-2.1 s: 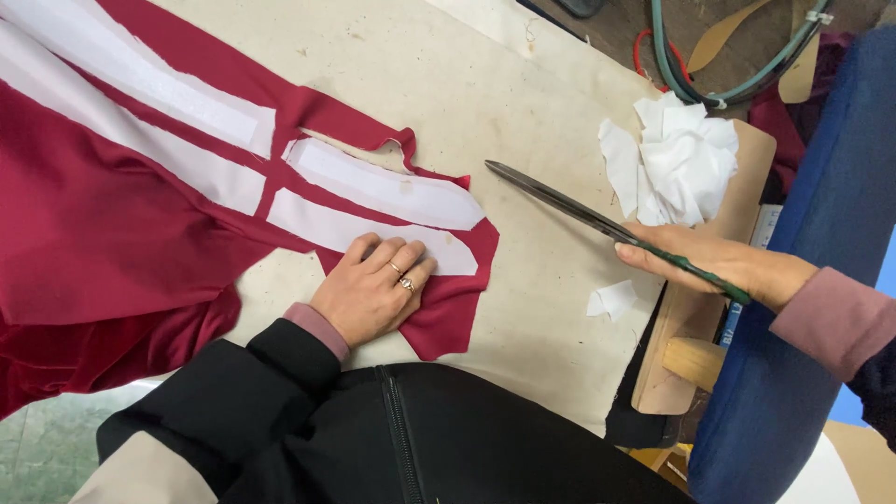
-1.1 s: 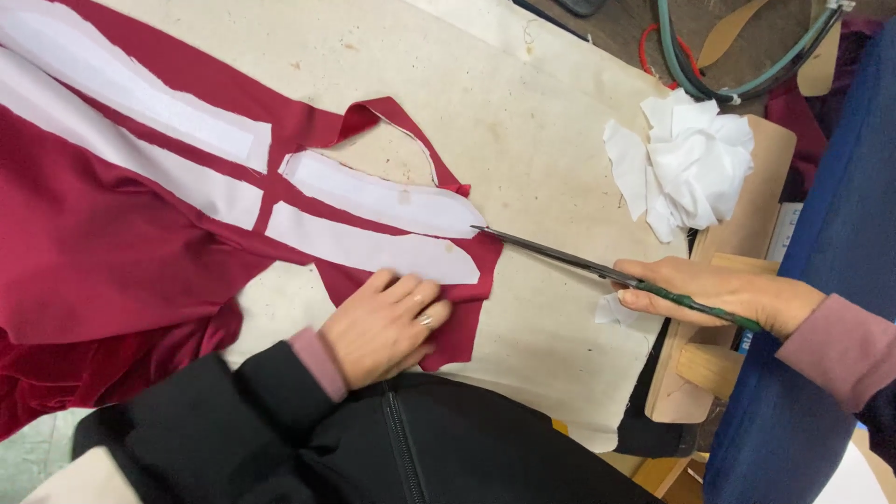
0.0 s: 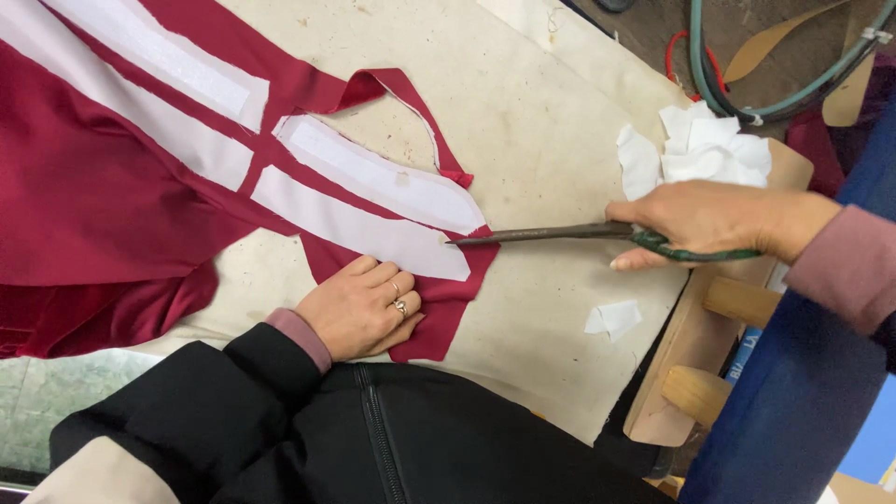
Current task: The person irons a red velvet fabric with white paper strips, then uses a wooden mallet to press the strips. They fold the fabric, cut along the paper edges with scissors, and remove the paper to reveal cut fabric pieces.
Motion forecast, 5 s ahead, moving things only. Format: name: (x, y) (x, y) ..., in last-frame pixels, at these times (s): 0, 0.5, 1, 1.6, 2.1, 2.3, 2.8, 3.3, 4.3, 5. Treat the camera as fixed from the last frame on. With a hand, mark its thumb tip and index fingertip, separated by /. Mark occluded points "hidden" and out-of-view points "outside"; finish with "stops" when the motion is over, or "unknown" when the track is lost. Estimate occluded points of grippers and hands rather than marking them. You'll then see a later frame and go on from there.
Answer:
large green-handled scissors: (609, 231) (617, 251) (638, 179) (632, 161) (647, 202) (640, 221) (599, 262) (577, 275) stops
large red velvet fabric with white strips: (126, 175) (139, 175) (139, 179) (146, 180) (129, 177) (124, 176) (119, 179) (120, 176) (119, 176) (115, 181)
left hand: (427, 313)/(404, 303) (425, 313)/(404, 302) (427, 316)/(413, 298) (429, 315)/(413, 297) (425, 317)/(407, 299) (424, 320)/(405, 300) (423, 317)/(403, 301) (424, 311)/(401, 304) (375, 297)/(386, 267) (373, 299)/(386, 268)
right hand: (614, 273)/(639, 239) (620, 284)/(641, 274) (661, 222)/(668, 169) (642, 191)/(666, 143) (655, 243)/(683, 203) (640, 258)/(670, 232) (596, 289)/(622, 302) (580, 301)/(605, 303) stops

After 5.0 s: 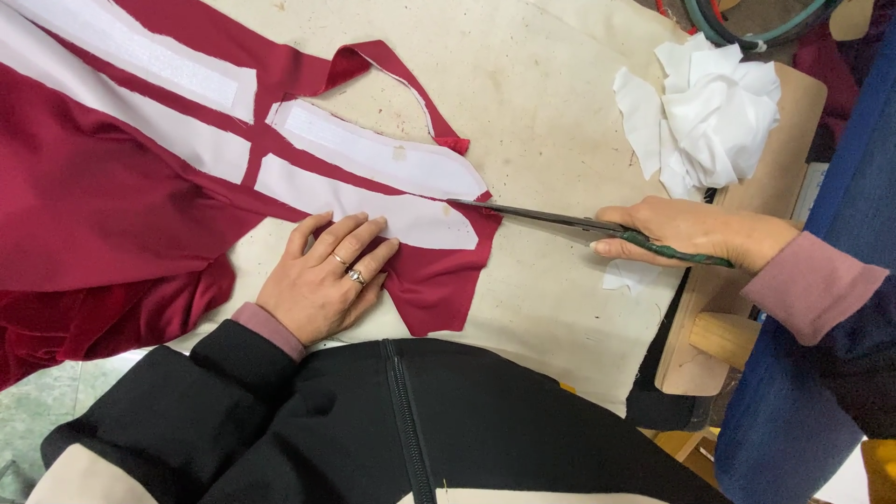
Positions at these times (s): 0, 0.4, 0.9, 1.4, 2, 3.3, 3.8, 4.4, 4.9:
large green-handled scissors: (589, 224) (590, 225) (590, 222) (590, 219) (572, 224) (521, 227) (519, 223) (490, 220) (457, 212)
large red velvet fabric with white strips: (126, 179) (126, 182) (127, 182) (126, 183) (121, 182) (110, 170) (108, 170) (100, 169) (99, 165)
left hand: (387, 272)/(396, 239) (388, 273)/(396, 240) (388, 274)/(396, 239) (386, 277)/(394, 240) (386, 279)/(394, 241) (377, 272)/(389, 245) (364, 236)/(356, 186) (361, 236)/(353, 185) (361, 235)/(345, 195)
right hand: (596, 251)/(623, 246) (596, 255)/(626, 245) (600, 248)/(626, 248) (596, 243)/(630, 244) (575, 249)/(607, 249) (522, 245)/(553, 257) (520, 246)/(553, 256) (491, 240)/(526, 256) (449, 233)/(486, 252)

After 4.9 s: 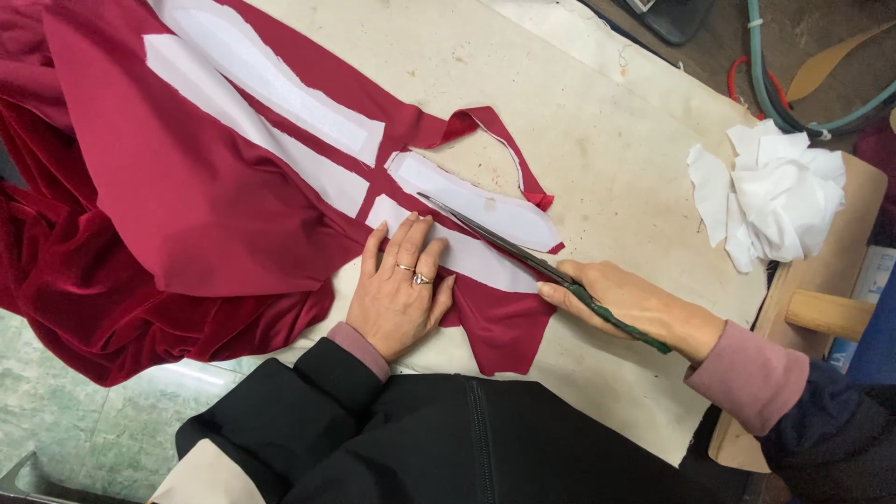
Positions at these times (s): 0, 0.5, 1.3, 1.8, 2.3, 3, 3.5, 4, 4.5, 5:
large green-handled scissors: (543, 266) (524, 257) (514, 252) (669, 215) (673, 225) (525, 279) (432, 261) (535, 216) (647, 194) (684, 209)
large red velvet fabric with white strips: (245, 196) (241, 198) (245, 199) (230, 192) (192, 161) (293, 212) (191, 145) (190, 147) (228, 129) (199, 150)
curved dark red velvet strip with white backing: hidden hidden hidden (498, 212) (537, 176) (482, 9) stops
left hand: (453, 278)/(444, 241) (454, 276)/(440, 247) (455, 277)/(439, 253) (459, 182)/(467, 159) (511, 175)/(505, 162) (353, 86)/(334, 68) (343, 74)/(328, 67) (340, 77)/(328, 67) (366, 69)/(356, 59) (561, 97)/(583, 33)
right hand: (536, 284)/(566, 306) (521, 279)/(554, 295) (504, 274)/(541, 291) (643, 252)/(686, 236) (643, 252)/(650, 244) (505, 287)/(511, 304) (409, 255)/(405, 283) (520, 222)/(500, 252) (619, 241)/(650, 211) (653, 248)/(699, 221)

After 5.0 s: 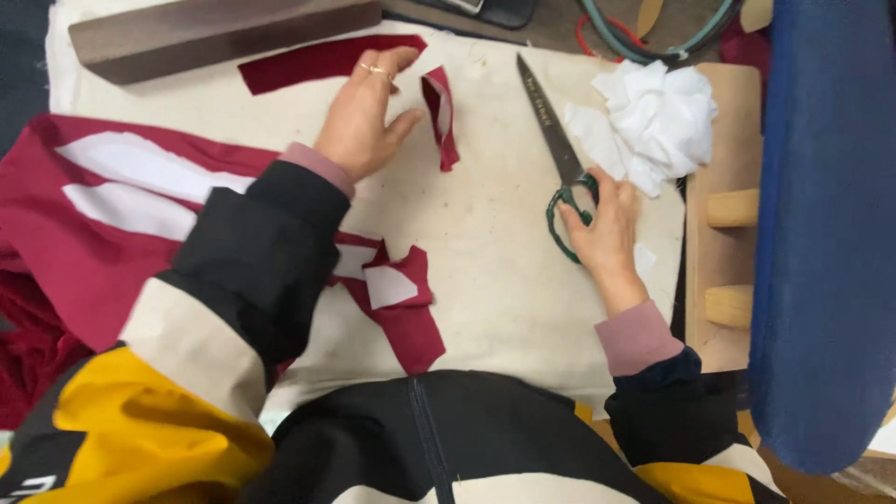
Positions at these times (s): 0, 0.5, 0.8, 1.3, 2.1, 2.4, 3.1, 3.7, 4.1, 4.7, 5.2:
large red velvet fabric with white strips: (126, 259) (197, 287) (183, 291) (168, 275) (249, 310) (264, 303) (291, 282) (284, 303) (280, 266) (284, 273) (283, 287)
left hand: (420, 111)/(413, 56) (178, 196)/(152, 164) (142, 177)/(107, 151) (253, 335)/(247, 310) (219, 191)/(186, 161) (221, 187)/(207, 175) (207, 277)/(157, 301) (251, 219)/(217, 200) (204, 181)/(174, 158) (260, 358)/(274, 330) (226, 176)/(182, 146)
right hand: (563, 206)/(592, 169) (413, 276)/(420, 269) (492, 222)/(505, 216) (449, 248)/(458, 242) (562, 206)/(568, 199) (579, 222)/(586, 215) (579, 231)/(584, 232) (581, 232)/(587, 227) (582, 237)/(588, 232) (579, 232)/(583, 228) (600, 232)/(606, 232)

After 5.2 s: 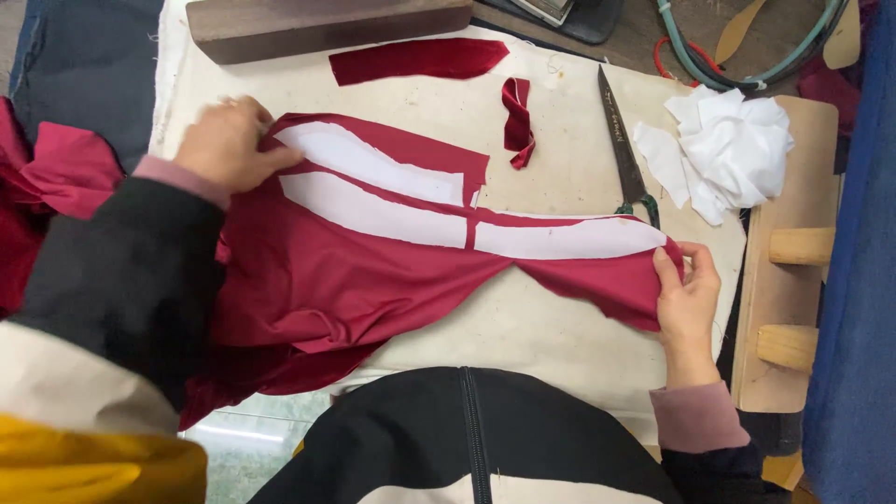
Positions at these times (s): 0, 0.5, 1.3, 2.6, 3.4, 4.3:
large red velvet fabric with white strips: (357, 266) (371, 252) (367, 252) (390, 246) (389, 263) (316, 241)
curved dark red velvet strip with white backing: (419, 59) (419, 59) (419, 59) (419, 59) (429, 39) (385, 268)
left hand: (303, 155)/(265, 123) (321, 161)/(278, 171) (271, 212)/(280, 209) (384, 263)/(383, 194) (379, 285)/(370, 206) (286, 143)/(285, 137)
right hand: (659, 250)/(665, 251) (670, 266)/(679, 265) (444, 308)/(439, 309) (427, 254)/(423, 207) (476, 46)/(492, 28) (356, 258)/(352, 255)

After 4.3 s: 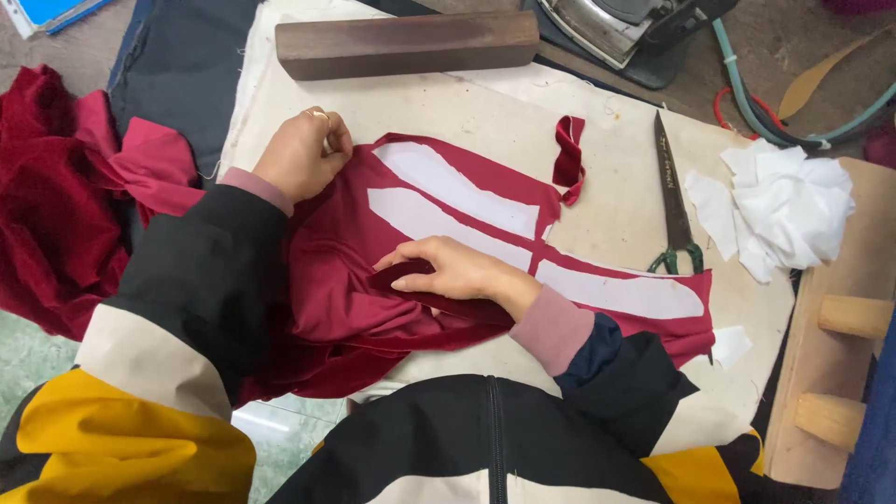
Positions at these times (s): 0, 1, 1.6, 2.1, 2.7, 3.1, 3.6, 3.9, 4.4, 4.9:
large red velvet fabric with white strips: (357, 252) (408, 283) stops
curved dark red velvet strip with white backing: (420, 287) (452, 241) stops
left hand: (342, 159)/(342, 153) (386, 210)/(382, 208) (380, 203)/(373, 207) (385, 198)/(374, 207) (385, 193)/(374, 208) (382, 206)/(378, 203) stops
right hand: (395, 276)/(391, 272) (508, 281)/(505, 278) (516, 266)/(516, 274) (513, 265)/(522, 286) stops

